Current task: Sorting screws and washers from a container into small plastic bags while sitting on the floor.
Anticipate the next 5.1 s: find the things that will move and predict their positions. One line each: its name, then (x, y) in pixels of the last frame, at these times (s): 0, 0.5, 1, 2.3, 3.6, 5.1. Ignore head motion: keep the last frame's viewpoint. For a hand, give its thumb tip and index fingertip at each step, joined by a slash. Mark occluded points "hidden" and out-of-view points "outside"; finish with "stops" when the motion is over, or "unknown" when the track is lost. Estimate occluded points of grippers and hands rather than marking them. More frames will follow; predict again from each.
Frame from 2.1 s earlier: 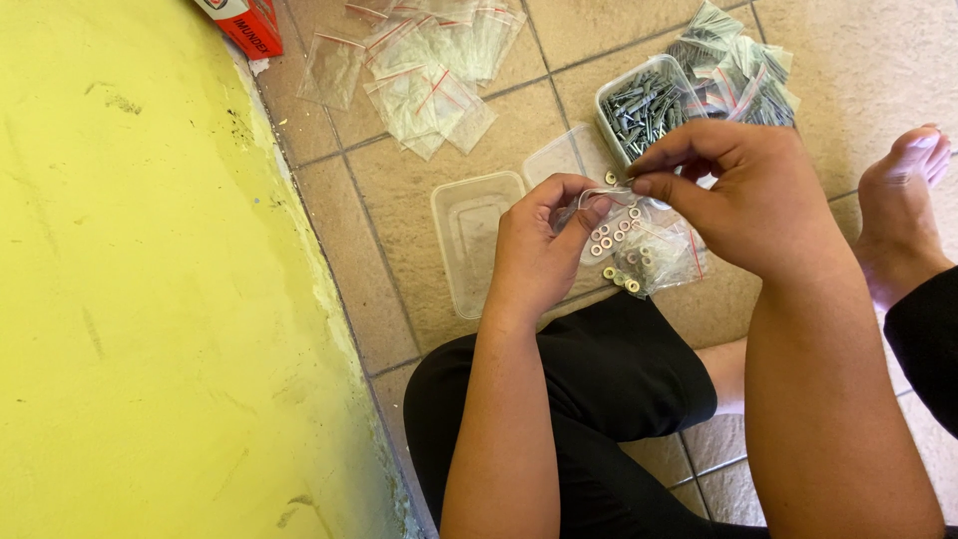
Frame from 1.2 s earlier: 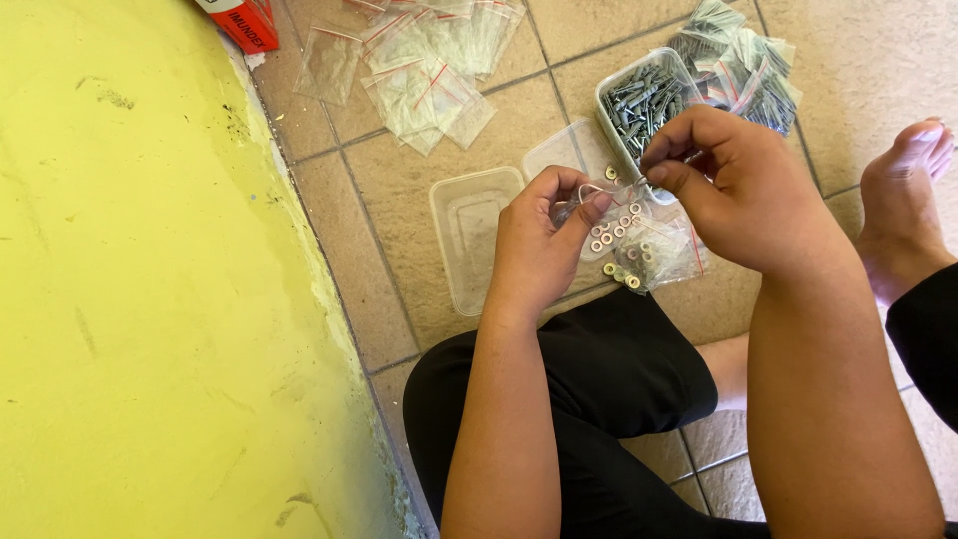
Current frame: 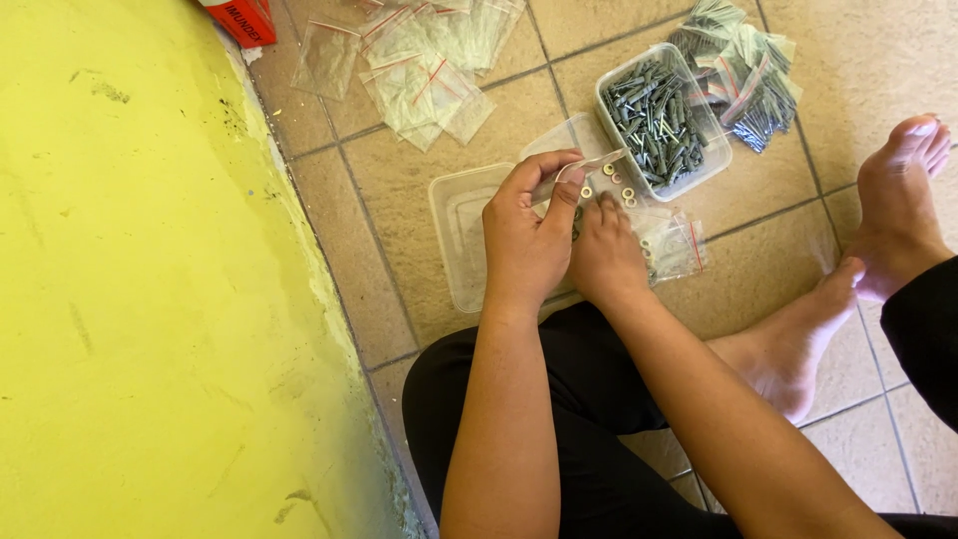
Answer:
right hand: (581, 244)/(596, 200) (600, 240)/(632, 203) (602, 226)/(602, 179) (594, 225)/(591, 199) (586, 217)/(592, 202) (590, 218)/(600, 213)

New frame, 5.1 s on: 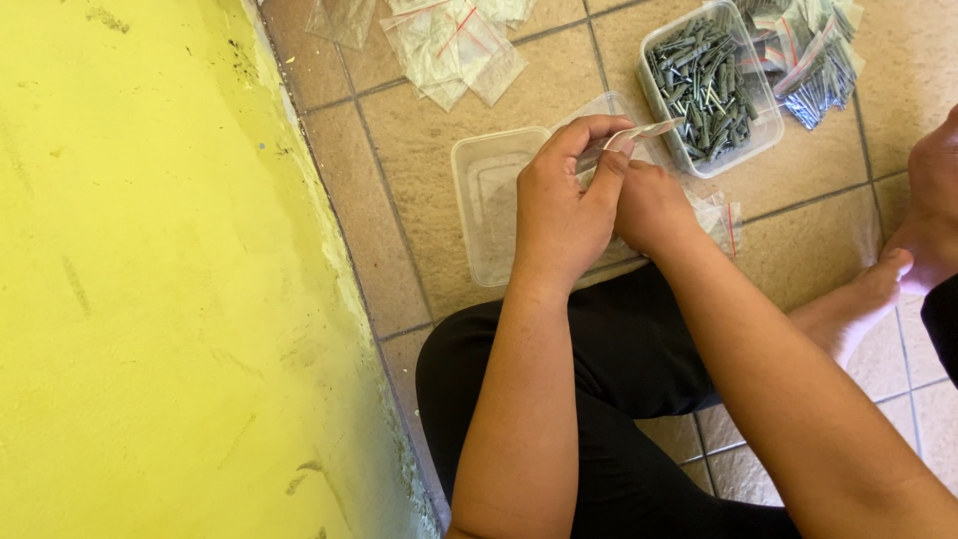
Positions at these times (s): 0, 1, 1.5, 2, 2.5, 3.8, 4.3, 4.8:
right hand: (612, 199)/(623, 194) (618, 204)/(631, 203) (617, 211)/(627, 198) (624, 218)/(625, 211) (623, 217)/(631, 211) (616, 230)/(625, 226) (613, 233)/(615, 219) (643, 209)/(644, 194)

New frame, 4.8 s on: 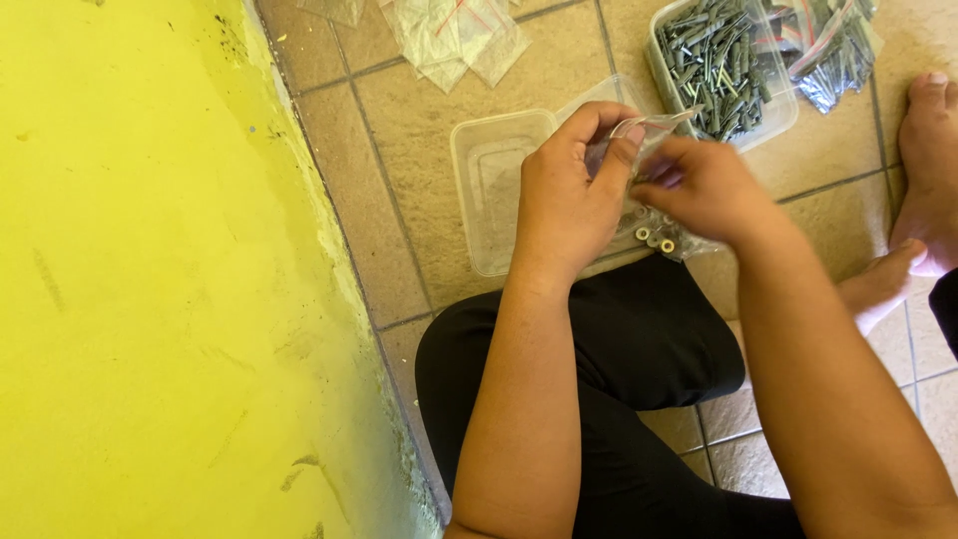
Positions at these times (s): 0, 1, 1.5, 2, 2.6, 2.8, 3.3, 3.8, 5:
small clear zip bag: (641, 139) (654, 162) (656, 163) (653, 160) (653, 159) (646, 157) (631, 131) (627, 126) (634, 131)
left hand: (635, 137)/(636, 127) (658, 168)/(658, 153) (659, 168)/(661, 154) (662, 159)/(663, 151) (664, 162)/(661, 151) (666, 159)/(661, 146) (636, 128)/(619, 124) (636, 124)/(618, 124) (643, 126)/(628, 125)
right hand: (645, 198)/(647, 182) (721, 151)/(705, 135) (722, 151)/(723, 119) (722, 148)/(725, 130) (705, 163)/(712, 140) (699, 163)/(699, 130) (675, 191)/(681, 161) (637, 219)/(643, 171) (609, 215)/(625, 174)

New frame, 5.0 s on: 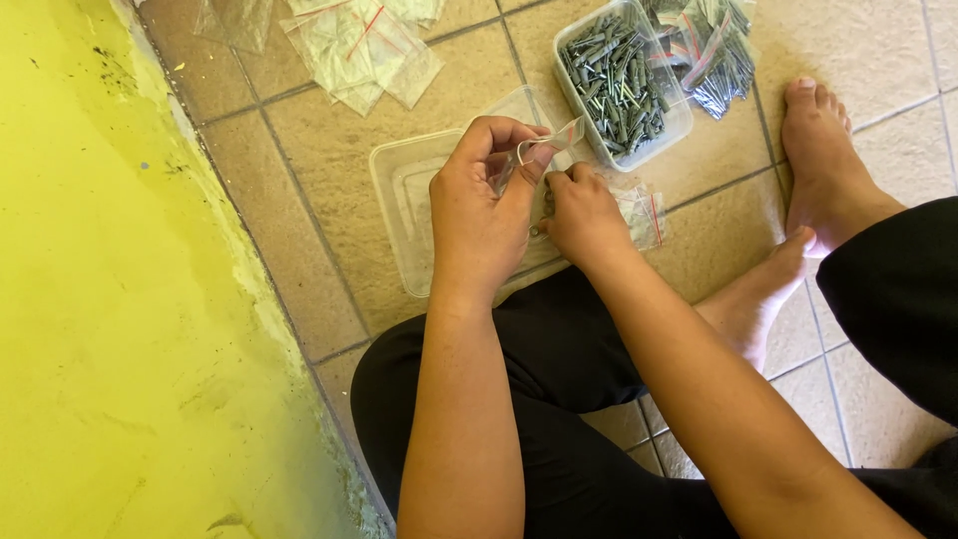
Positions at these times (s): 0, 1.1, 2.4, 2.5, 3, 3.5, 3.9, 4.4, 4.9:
pinch of metal washers: hidden hidden (553, 204) (556, 201) (554, 200) (552, 199) (590, 118) (587, 134) hidden
left hand: (551, 147)/(537, 146) (542, 147)/(532, 147) (537, 150)/(531, 148) (538, 150)/(531, 148) (539, 154)/(531, 151) (534, 151)/(526, 149) (550, 164)/(533, 157) (563, 172)/(544, 158) (543, 151)/(542, 148)
right hand: (544, 226)/(554, 185) (552, 213)/(553, 189) (547, 214)/(559, 200) (547, 210)/(562, 194) (542, 206)/(551, 203) (550, 212)/(550, 196) (600, 134)/(610, 97) (599, 156)/(608, 125) (610, 105)/(622, 62)

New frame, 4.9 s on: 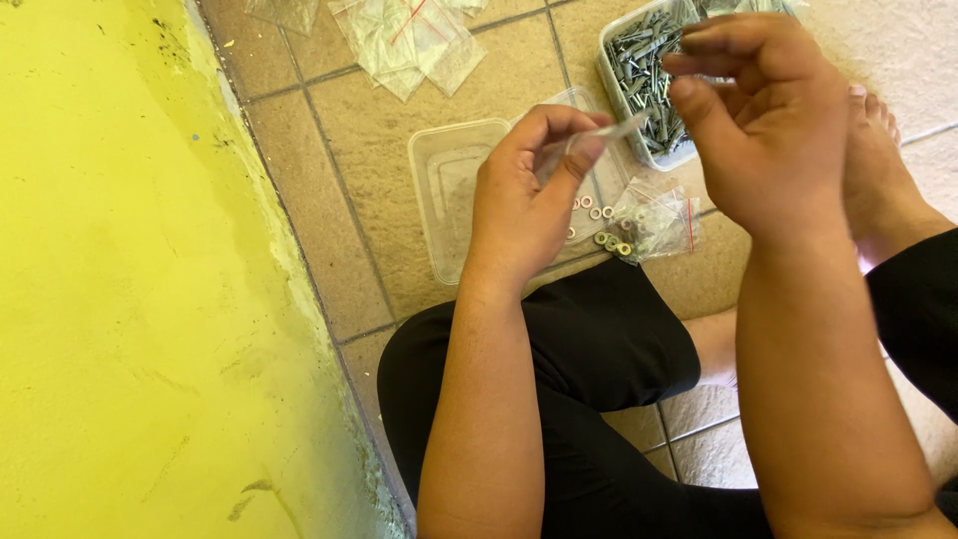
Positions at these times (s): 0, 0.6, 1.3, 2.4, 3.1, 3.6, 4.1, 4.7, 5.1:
small clear zip bag: (593, 145) (562, 129) (566, 130) (578, 127) (578, 129) (584, 128) stops
left hand: (599, 140)/(596, 138) (562, 128)/(563, 123) (570, 129)/(569, 124) (583, 129)/(581, 120) (585, 131)/(581, 124) (587, 129)/(585, 122) stops
right hand: (669, 96)/(688, 51) (605, 222)/(616, 210) (596, 212)/(609, 208) (591, 196)/(590, 195) (586, 197)/(590, 198) (573, 200)/(580, 204) (578, 192)/(581, 194) (566, 192)/(574, 198) (566, 189)/(575, 192)

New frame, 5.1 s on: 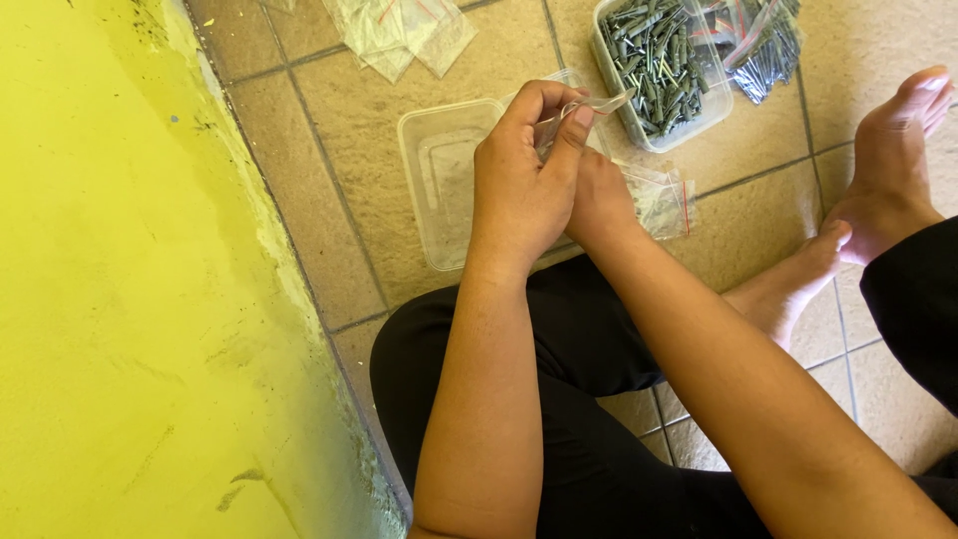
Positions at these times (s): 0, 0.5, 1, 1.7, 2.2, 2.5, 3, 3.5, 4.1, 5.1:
small clear zip bag: (584, 114) (584, 115) (599, 131) (608, 131) (557, 95) (570, 95) (576, 97) (580, 97) stops
left hand: (587, 116)/(585, 109) (589, 115)/(587, 107) (602, 124)/(586, 120) (616, 132)/(611, 125) (558, 91)/(570, 72) (563, 92)/(574, 70) (569, 98)/(578, 77) (573, 98)/(579, 76) (576, 100)/(586, 82) (579, 105)/(584, 89)
right hand: (562, 177)/(571, 180) (560, 174)/(570, 174) (660, 101)/(663, 73) (666, 108)/(662, 52) (655, 101)/(658, 64) (571, 204)/(575, 190) (558, 200)/(568, 202) (570, 190)/(578, 187) (565, 192)/(567, 191) (570, 184)/(573, 181)

